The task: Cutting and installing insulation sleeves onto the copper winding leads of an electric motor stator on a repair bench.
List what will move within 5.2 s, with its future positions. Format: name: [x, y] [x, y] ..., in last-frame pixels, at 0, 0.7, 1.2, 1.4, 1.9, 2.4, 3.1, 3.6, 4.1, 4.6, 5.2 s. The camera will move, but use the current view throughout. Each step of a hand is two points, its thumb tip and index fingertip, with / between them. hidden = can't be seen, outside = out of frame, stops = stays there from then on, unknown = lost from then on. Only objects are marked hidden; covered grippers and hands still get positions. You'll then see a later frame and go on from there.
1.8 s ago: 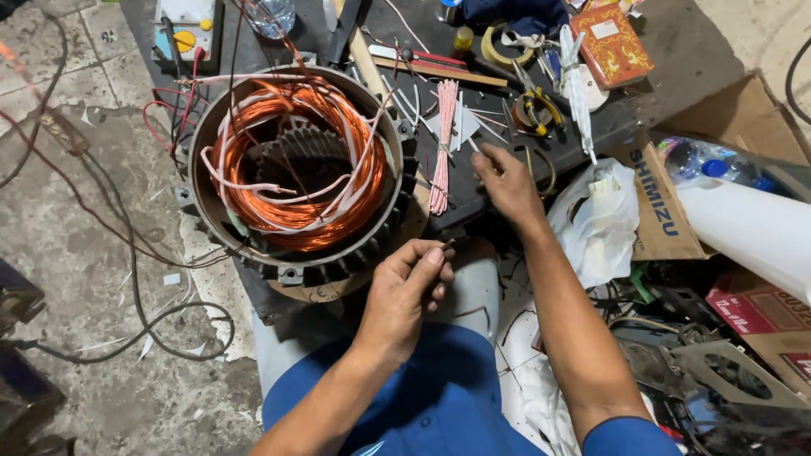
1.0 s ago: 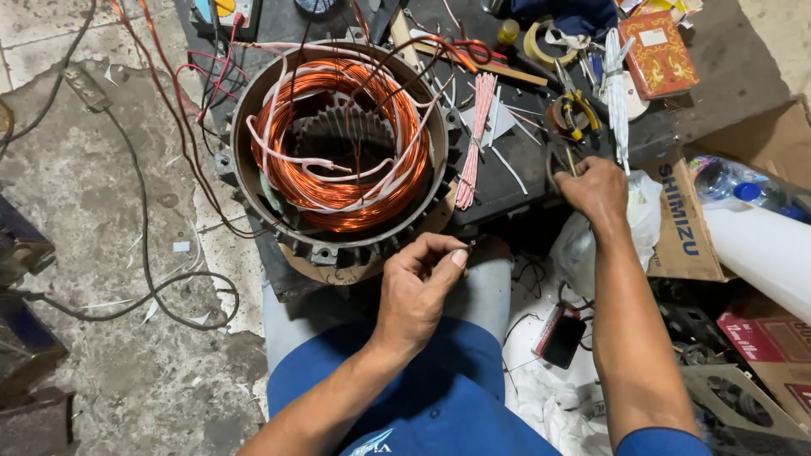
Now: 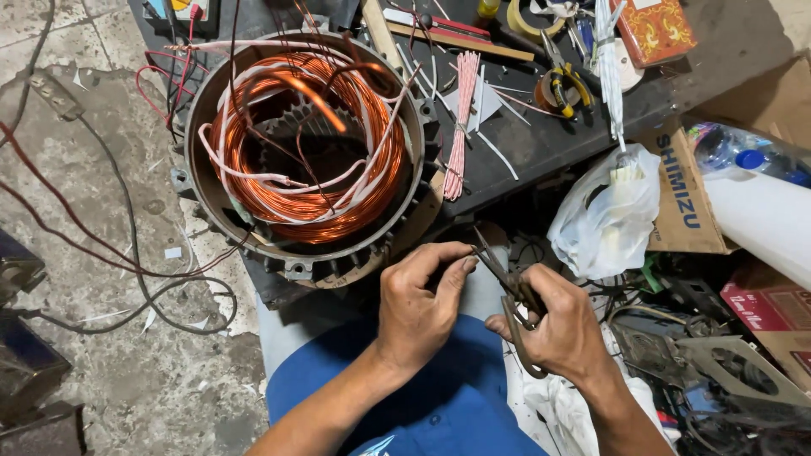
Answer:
large metal scissors: [512, 289] [510, 294] [512, 292] [512, 292] [515, 292] [519, 293] [517, 297] [498, 306] [572, 277] [531, 287] [508, 299]
short dark red lead wire: [474, 253] [470, 262] [474, 267] [479, 268] [482, 274] [486, 279] [498, 275] [487, 279] [471, 283] [467, 258] [478, 269]
left hand: [468, 258]/[470, 251] [475, 270]/[477, 259] [477, 268]/[485, 265] [478, 271]/[485, 271] [484, 277]/[493, 274] [490, 286]/[499, 282] [504, 294]/[503, 281] [505, 293]/[481, 290] [481, 284]/[458, 293] [452, 258]/[469, 259] [479, 277]/[481, 264]
right hand: [484, 324]/[523, 303] [484, 314]/[528, 309] [491, 299]/[527, 309] [489, 302]/[527, 308] [488, 296]/[530, 305] [490, 292]/[534, 304] [490, 293]/[526, 311] [478, 307]/[492, 327] [532, 273]/[524, 300] [500, 301]/[513, 288] [477, 315]/[519, 315]

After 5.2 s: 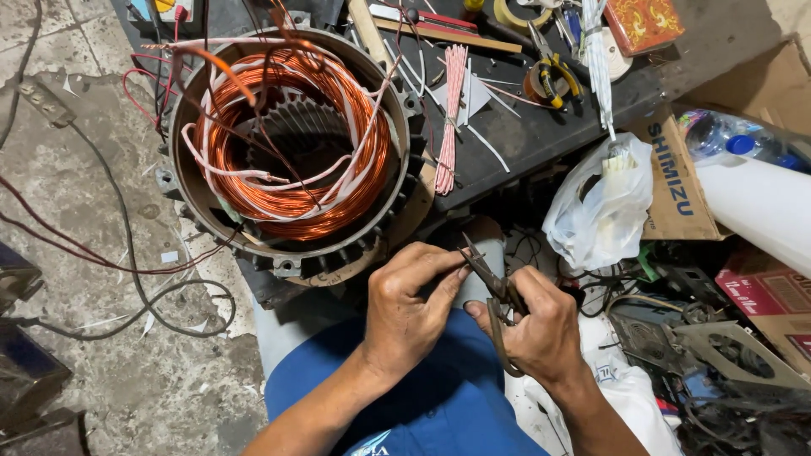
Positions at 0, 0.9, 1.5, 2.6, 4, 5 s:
large metal scissors: [497, 289] [488, 293] [553, 254] [527, 119] stops
short dark red lead wire: [465, 260] [467, 265] [448, 276] [451, 265] [442, 316] [399, 332]
left hand: [466, 268]/[468, 254] [485, 277]/[459, 278] [468, 273]/[450, 272] [449, 271]/[457, 264] [438, 323]/[444, 321] [407, 334]/[403, 340]
right hand: [468, 306]/[510, 305] [476, 299]/[508, 317] [523, 253]/[529, 283] [459, 275]/[454, 257] [467, 110]/[467, 97] [463, 93]/[464, 80]

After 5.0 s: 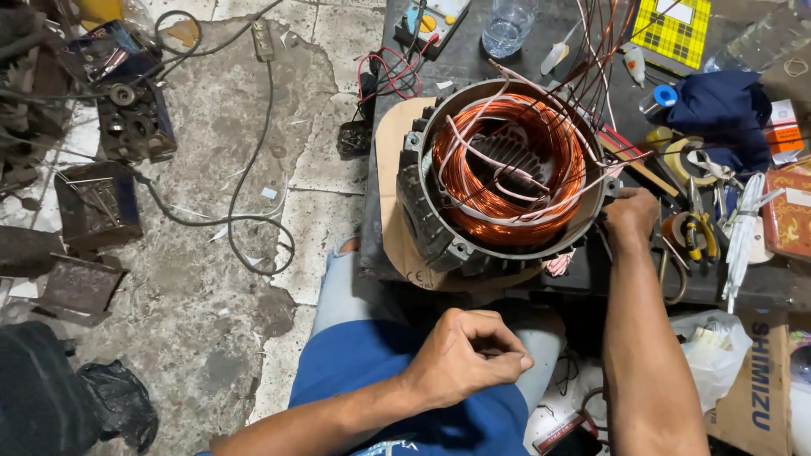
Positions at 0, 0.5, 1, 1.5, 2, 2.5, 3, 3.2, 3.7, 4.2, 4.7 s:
short dark red lead wire: [525, 356] [530, 324] [527, 341] [529, 341] [525, 339] [528, 341] [537, 316] [549, 319] [546, 280] [549, 274] [548, 274]
white insulation sleeve: hidden [673, 232] [558, 390] [560, 397] [563, 404] [590, 377] [656, 367] [595, 392] [630, 317] [576, 282] [560, 281]
left hand: [532, 361]/[524, 364] [521, 327]/[531, 325] [523, 339]/[531, 345] [519, 339]/[530, 328] [519, 337]/[525, 339] [522, 336]/[530, 327] [527, 314]/[534, 310] [545, 320]/[549, 315] [528, 280]/[540, 266] [534, 278]/[545, 264] [538, 278]/[545, 266]
right hand: [612, 205]/[617, 196] [640, 216]/[648, 217] [553, 362]/[533, 336] [540, 341]/[537, 354] [548, 370]/[537, 339] [536, 343]/[537, 348] [605, 321]/[589, 329] [572, 334]/[560, 315] [577, 312]/[579, 293] [562, 294]/[577, 269] [556, 288]/[564, 267]

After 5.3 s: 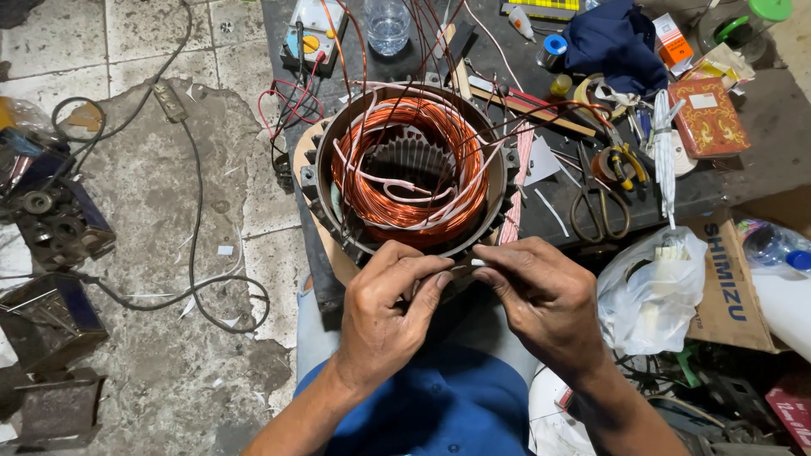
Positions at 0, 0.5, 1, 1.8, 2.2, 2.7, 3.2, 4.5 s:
short dark red lead wire: [457, 265] [453, 267] [446, 261] [443, 264] [444, 266] [447, 272] [455, 280] [452, 289]
white insulation sleeve: [480, 262] [505, 261] [467, 262] [462, 263] [465, 265] [473, 270] [474, 278] [463, 289]
left hand: [446, 273]/[450, 259] [444, 274]/[449, 263] [437, 264]/[441, 254] [439, 265]/[446, 258] [441, 267]/[449, 260] [439, 270]/[449, 247] [449, 278]/[459, 271] [454, 286]/[458, 286]
right hand: [478, 272]/[478, 248] [492, 281]/[475, 234] [474, 265]/[466, 254] [473, 264]/[459, 258] [479, 264]/[466, 264] [491, 268]/[473, 262] [487, 274]/[478, 268] [479, 286]/[462, 286]

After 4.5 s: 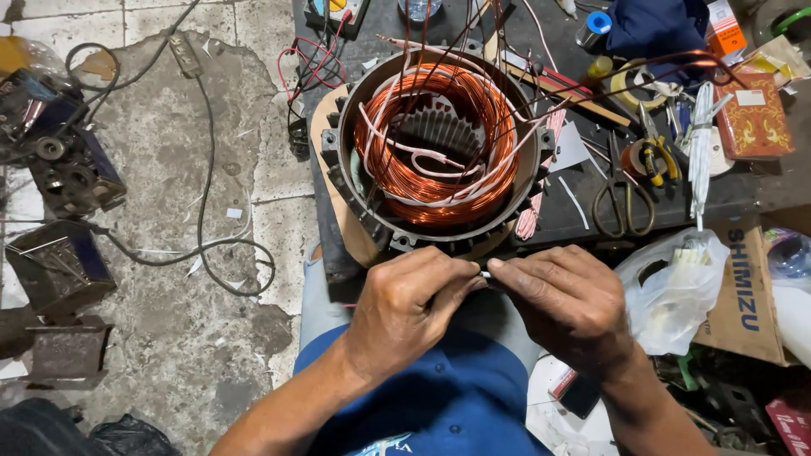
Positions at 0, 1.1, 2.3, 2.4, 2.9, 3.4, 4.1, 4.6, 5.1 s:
short dark red lead wire: [476, 272] [410, 283] [466, 266] [466, 261] [450, 266] [447, 267] [444, 263] [470, 311] [504, 317]
white insulation sleeve: [487, 274] [487, 275] [478, 265] [485, 259] [463, 264] [468, 266] [512, 252] [506, 310] [528, 315]
left hand: [479, 270]/[482, 271] [471, 281]/[458, 275] [473, 272]/[468, 258] [468, 271]/[462, 252] [463, 266]/[462, 263] [463, 274]/[461, 256] [456, 266]/[455, 259] [526, 335]/[520, 270] [526, 317]/[513, 333]
right hand: [504, 272]/[486, 270] [509, 278]/[491, 268] [528, 262]/[483, 252] [537, 257]/[494, 249] [509, 280]/[479, 255] [516, 284]/[492, 258] [674, 264]/[662, 222] [555, 317]/[537, 303] [614, 331]/[563, 281]

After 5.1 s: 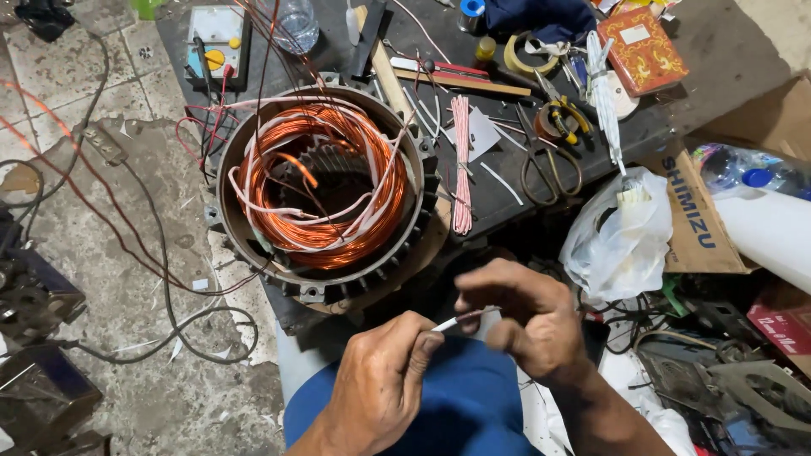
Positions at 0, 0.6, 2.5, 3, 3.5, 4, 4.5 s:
short dark red lead wire: [428, 332] [552, 53] [360, 134] stops
white insulation sleeve: [451, 323] [570, 80] [385, 152] stops
white insulation sleeve: hidden hidden [449, 162] [448, 168] [489, 150] [501, 151] [469, 113]
left hand: [430, 335]/[431, 350] [339, 250]/[334, 241] unknown
right hand: [497, 332]/[461, 285] [606, 109]/[605, 101] [445, 167]/[451, 156] [447, 165]/[449, 162] [468, 148]/[477, 133] [481, 132]/[484, 129] [450, 109]/[459, 104]

